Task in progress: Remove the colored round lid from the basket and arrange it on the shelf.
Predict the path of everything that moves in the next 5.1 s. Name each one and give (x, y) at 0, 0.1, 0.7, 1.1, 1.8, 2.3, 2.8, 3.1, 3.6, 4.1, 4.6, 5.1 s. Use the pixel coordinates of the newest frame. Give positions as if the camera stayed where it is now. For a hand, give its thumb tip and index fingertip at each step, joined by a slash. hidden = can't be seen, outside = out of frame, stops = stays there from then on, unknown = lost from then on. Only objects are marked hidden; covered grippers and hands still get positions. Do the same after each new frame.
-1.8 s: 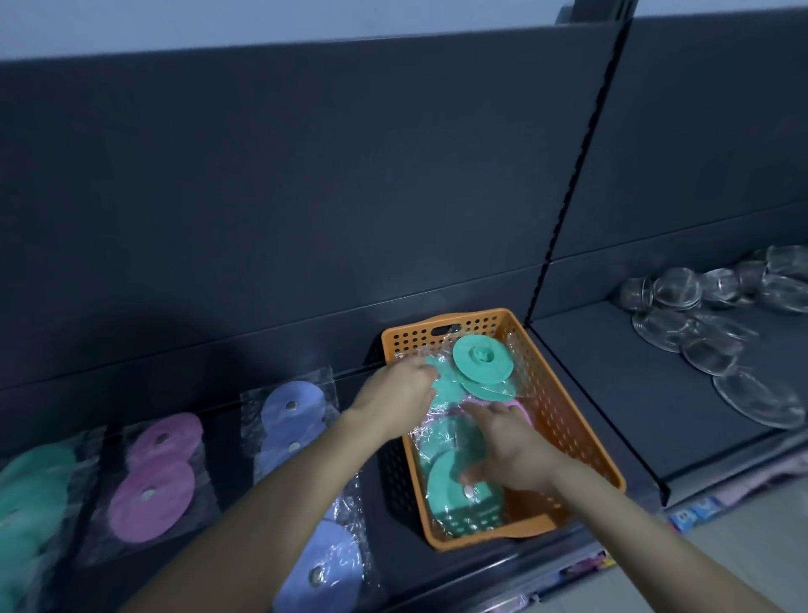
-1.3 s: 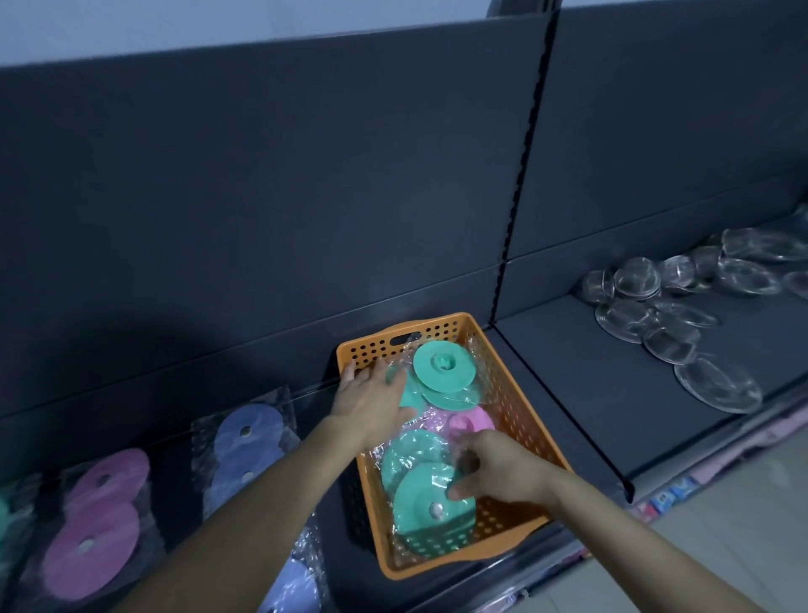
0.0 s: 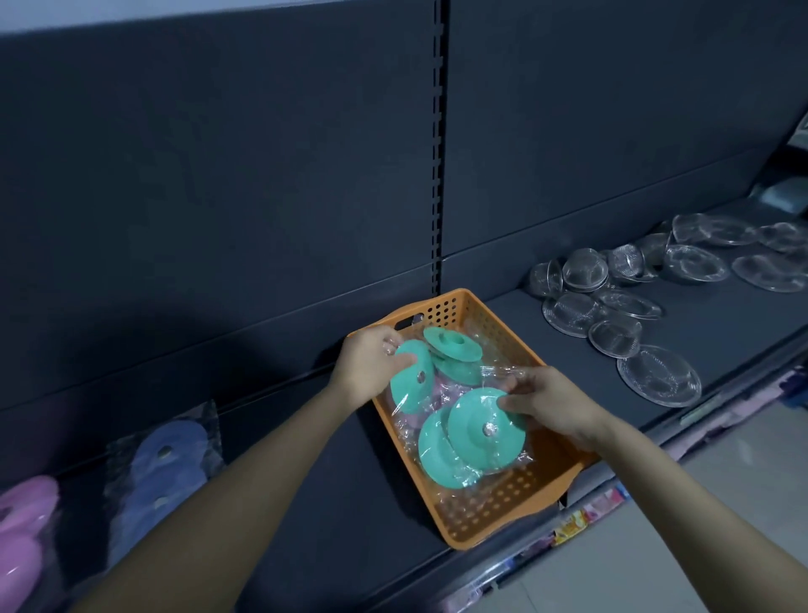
green round lid in wrapper: (413, 375) (403, 370) (312, 377) (292, 405) (282, 413) stops
green round lid in wrapper: (449, 450) (449, 450) (453, 455) (449, 460) (332, 407) (312, 470) (291, 459) (279, 433) (290, 438) stops
green round lid in wrapper: (486, 428) (484, 427) (453, 431) (443, 437) (333, 385) (315, 442) (313, 445) (312, 466) (307, 474) (303, 483) stops
left hand: (415, 353)/(403, 344) (394, 342)/(383, 353) (289, 394)/(289, 393) (279, 423)/(277, 422) (261, 426)/(265, 410) (249, 428)/(236, 400) (259, 447)/(256, 445) (252, 470)/(240, 455) (238, 449)/(241, 460) (255, 444)/(265, 402) (264, 436)/(269, 413) (252, 441)/(255, 407)
right hand: (500, 404)/(504, 401) (496, 402)/(501, 401) (473, 413)/(474, 412) (457, 429)/(472, 433) (361, 375)/(363, 384) (335, 416)/(328, 417) (339, 416)/(329, 422) (341, 466)/(347, 447) (331, 491)/(346, 457) (299, 518)/(306, 450) (285, 522)/(314, 453) (306, 498)/(317, 434)

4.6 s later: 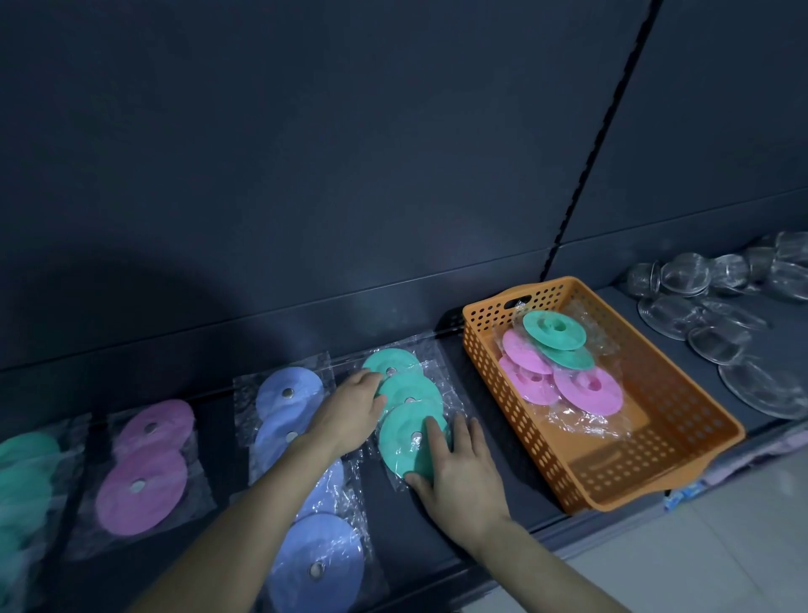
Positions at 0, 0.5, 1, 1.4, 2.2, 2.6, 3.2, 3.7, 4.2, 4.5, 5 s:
green round lid in wrapper: (554, 329) (554, 329) (554, 329) (554, 329) (575, 315) (543, 306) (453, 349) (421, 441) (445, 492) (434, 503) (434, 503)
green round lid in wrapper: (569, 356) (569, 356) (569, 356) (569, 356) (576, 334) (561, 314) (477, 360) (481, 353) (467, 402) (452, 466) (458, 486)
left hand: (382, 391)/(382, 371) (378, 393)/(377, 363) (440, 371)/(438, 342) (515, 358)/(512, 337) (545, 355)/(522, 304) (541, 289)/(538, 303) (436, 339)/(426, 345) (405, 421)/(395, 424) (423, 460)/(429, 433) (382, 432)/(401, 426) (400, 460)/(390, 449)
right hand: (406, 470)/(430, 413) (435, 450)/(445, 395) (529, 395)/(534, 357) (571, 385)/(574, 363) (597, 326)/(602, 330) (585, 307)/(577, 301) (502, 341)/(493, 336) (512, 346)/(505, 348) (503, 402)/(502, 405) (487, 465)/(487, 465) (472, 484)/(487, 462)

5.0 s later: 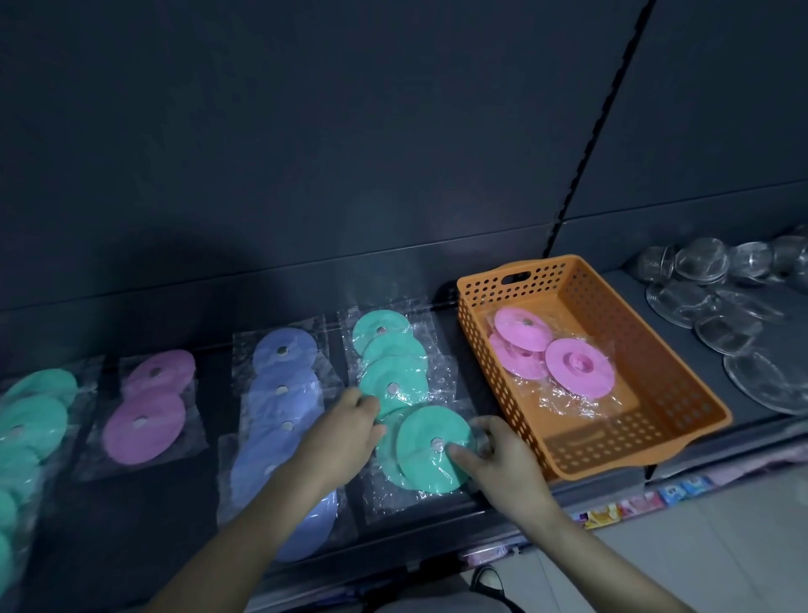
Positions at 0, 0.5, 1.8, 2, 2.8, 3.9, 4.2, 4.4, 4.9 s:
green round lid in wrapper: (398, 450) (398, 450) (410, 410) stops
pink round lid in wrapper: (523, 329) (523, 329) (523, 329) (523, 329) (523, 329) (523, 329) (523, 329) (529, 328) (541, 304)
pink round lid in wrapper: (520, 358) (520, 358) (520, 358) (520, 358) (520, 358) (520, 358) (520, 358) (520, 358) (590, 332)
pink round lid in wrapper: (579, 367) (579, 367) (579, 367) (579, 367) (579, 367) (571, 358) (569, 363) (567, 360) (606, 313)
left hand: (382, 419)/(375, 409) (354, 421)/(361, 414) (396, 404)/(392, 366) (403, 428)/(394, 372) (373, 387)/(365, 366) (541, 372)/(539, 332) (528, 405)/(539, 328) (511, 368)/(540, 325) (517, 310)/(529, 297)
right hand: (447, 446)/(465, 427) (448, 459)/(463, 418) (439, 477)/(449, 393) (429, 483)/(431, 408) (426, 466)/(441, 388) (568, 373)/(575, 366) (557, 402)/(565, 354) (555, 412)/(557, 343) (609, 318)/(605, 310)

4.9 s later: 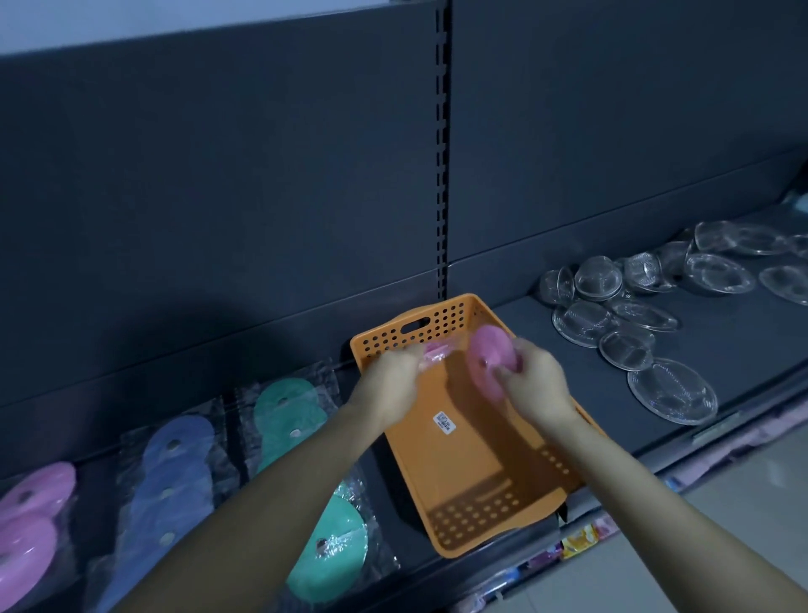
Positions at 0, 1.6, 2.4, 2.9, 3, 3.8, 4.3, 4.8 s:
pink round lid in wrapper: (433, 353) (133, 486) outside outside outside outside stops
pink round lid in wrapper: (486, 373) (239, 440) (122, 474) (63, 537) (64, 548) outside outside outside
pink round lid in wrapper: (494, 354) (167, 512) (124, 479) (54, 541) (56, 551) (47, 538) outside outside
left hand: (407, 364)/(420, 347) (75, 553)/(111, 520) outside outside outside outside outside outside
right hand: (495, 360)/(492, 351) (209, 466)/(215, 458) (127, 489)/(133, 487) (52, 558)/(48, 550) (52, 572)/(48, 562) (68, 529)/(46, 552) outside outside

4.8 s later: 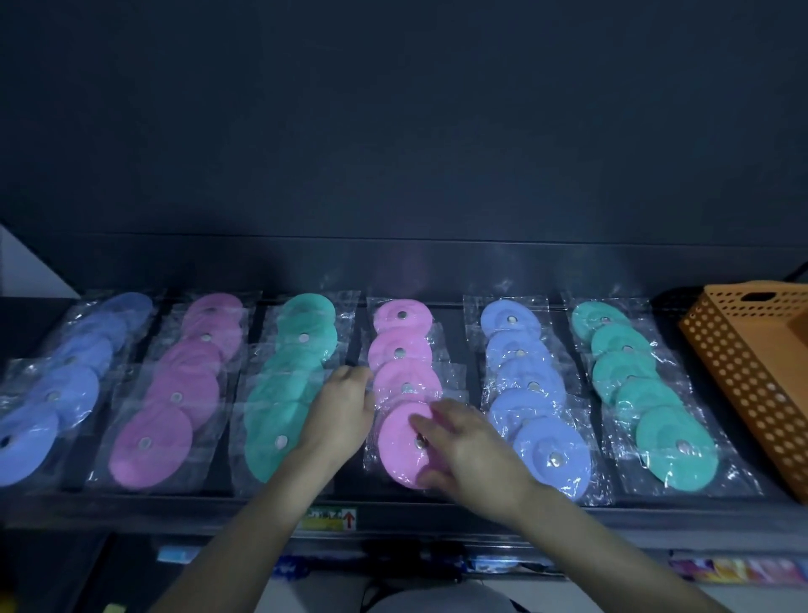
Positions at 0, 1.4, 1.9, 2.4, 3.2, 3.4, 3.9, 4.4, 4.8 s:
left hand: (368, 388)/(371, 378) (389, 368)/(384, 349) (378, 342)/(371, 334) (388, 341)/(384, 321) (368, 385)/(360, 348) (344, 406)/(332, 363) (287, 399)/(265, 360) (287, 391)/(270, 351) (337, 389)/(329, 343)
right hand: (419, 470)/(411, 411) (434, 394)/(423, 373) (448, 331)/(444, 322) (420, 345)/(415, 315) (400, 457)/(387, 376) (397, 465)/(388, 384) (361, 457)/(358, 384) (326, 460)/(326, 387) (403, 413)/(403, 368)

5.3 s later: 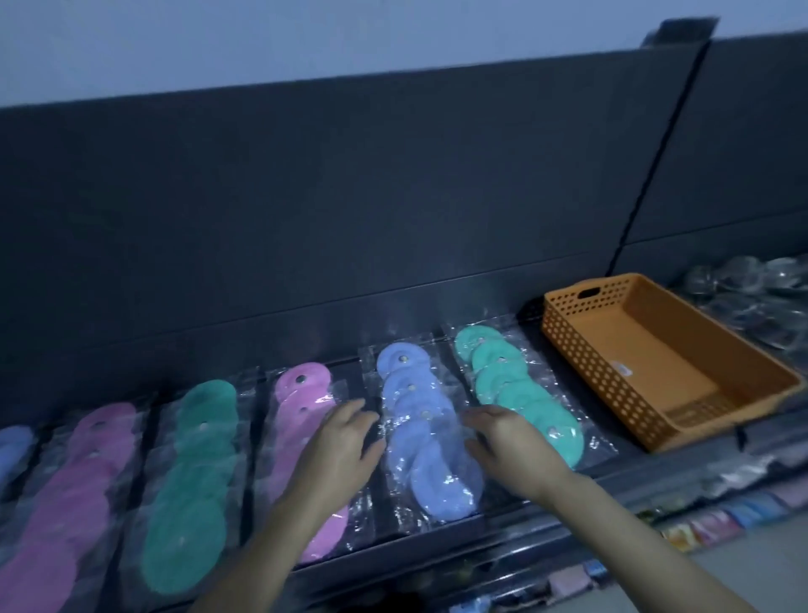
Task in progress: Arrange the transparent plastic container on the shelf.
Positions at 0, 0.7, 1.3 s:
left hand: (380, 438)/(376, 411) (566, 403)/(555, 384) (599, 334)/(599, 347)
right hand: (472, 440)/(469, 431) (712, 391)/(699, 377) (739, 340)/(729, 339)

